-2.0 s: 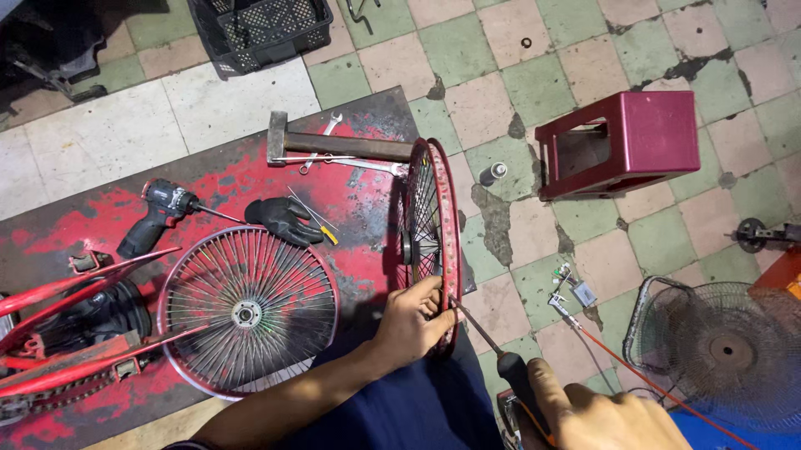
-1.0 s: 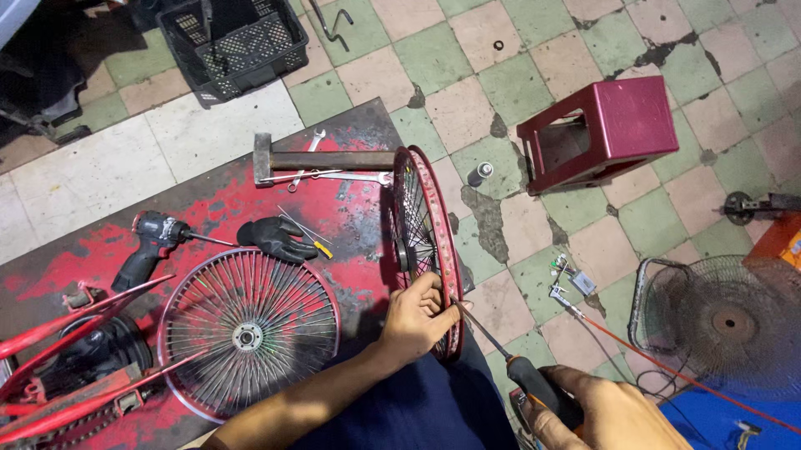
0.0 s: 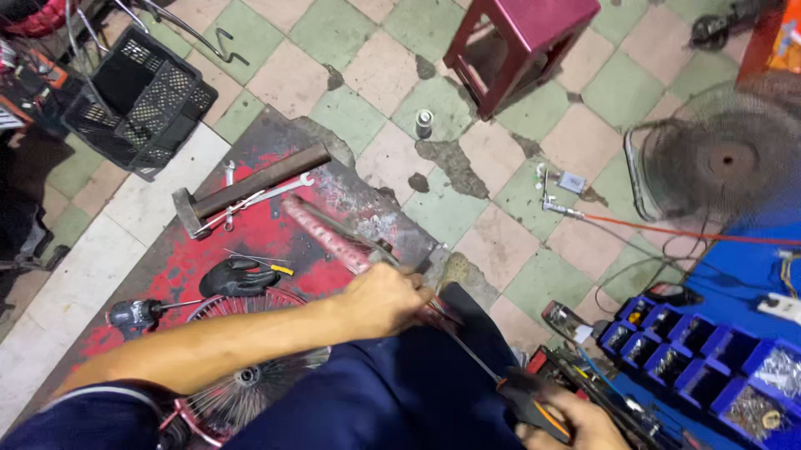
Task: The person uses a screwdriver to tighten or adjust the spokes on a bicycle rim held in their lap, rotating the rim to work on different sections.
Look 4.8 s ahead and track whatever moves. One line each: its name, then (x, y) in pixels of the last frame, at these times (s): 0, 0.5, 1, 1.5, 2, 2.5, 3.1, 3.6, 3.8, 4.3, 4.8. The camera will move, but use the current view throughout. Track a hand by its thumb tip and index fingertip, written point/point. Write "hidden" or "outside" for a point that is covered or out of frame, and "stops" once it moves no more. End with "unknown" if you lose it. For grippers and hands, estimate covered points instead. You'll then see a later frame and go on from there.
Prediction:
red spoked bicycle wheel rim: (369, 260) (372, 274) stops
screwdriver with black and orange handle: (503, 382) (495, 370) (499, 364) (509, 351) (507, 352) (494, 344) (500, 343) (499, 340) (507, 340) (509, 353) (510, 349)
left hand: (412, 314)/(420, 295) (401, 318)/(413, 300) (395, 323)/(411, 303) (392, 323)/(406, 308) (395, 325)/(403, 312) (396, 324)/(404, 311) (397, 320)/(402, 306) (398, 318)/(402, 303) stops
right hand: (522, 429)/(516, 374) (510, 400)/(496, 365) (518, 394)/(501, 353) (518, 371)/(498, 343) (527, 378)/(505, 347) (544, 387)/(499, 336) (532, 361)/(519, 348) (521, 359)/(526, 342) (535, 354)/(534, 350) (536, 359)/(538, 361) (535, 355)/(537, 354)

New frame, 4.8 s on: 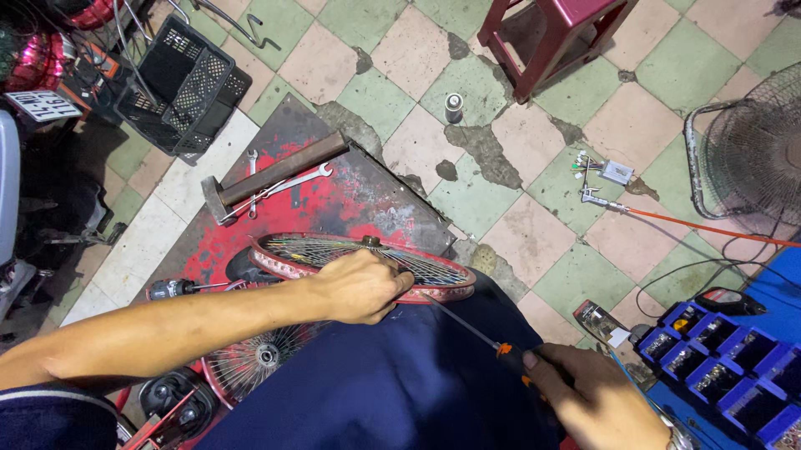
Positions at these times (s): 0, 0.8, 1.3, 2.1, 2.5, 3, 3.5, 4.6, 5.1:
red spoked bicycle wheel rim: (364, 265) (363, 264) (363, 265) (362, 263) (368, 237) (364, 226) (362, 241) stops
screwdriver with black and orange handle: (502, 349) (494, 334) (485, 324) (497, 307) (467, 201) (414, 199) (412, 215) stops
left hand: (391, 303)/(392, 286) (389, 301)/(391, 285) (390, 300)/(391, 283) (387, 298)/(391, 276) (348, 241)/(366, 217) (338, 221)/(322, 209) (347, 226)/(341, 218) (350, 230)/(346, 209) (351, 217)/(347, 203)
right hand: (526, 359)/(534, 356) (520, 372)/(522, 344) (512, 344)/(516, 322) (541, 344)/(528, 288) (460, 259)/(464, 222) (384, 246)/(401, 235) (374, 259)/(386, 250) (370, 251)/(398, 246) (372, 249)/(391, 243)

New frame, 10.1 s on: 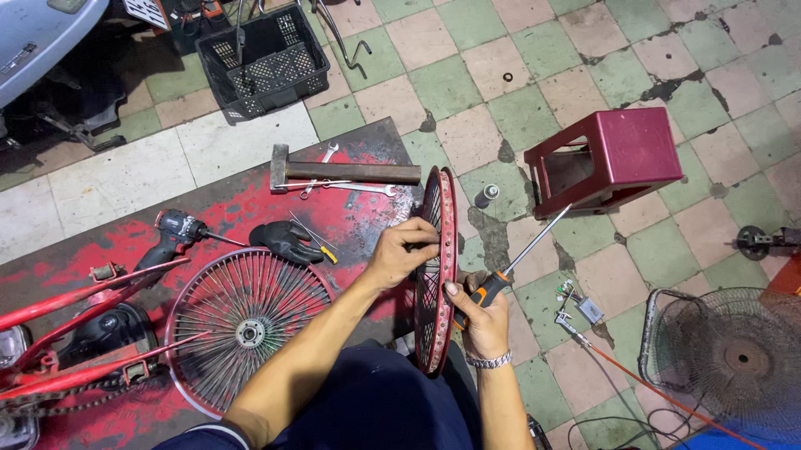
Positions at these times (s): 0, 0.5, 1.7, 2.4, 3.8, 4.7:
red spoked bicycle wheel rim: (437, 270) (437, 271) (463, 288) (466, 294) stops
left hand: (439, 252)/(439, 240) (438, 252)/(438, 242) (450, 276)/(442, 264) (452, 281)/(441, 271) (467, 277)/(456, 262) (466, 276)/(456, 259)
right hand: (449, 288)/(470, 291) (448, 289)/(471, 294) (462, 309)/(478, 298) (467, 312)/(478, 302) (471, 305)/(475, 300) (471, 304)/(471, 296)

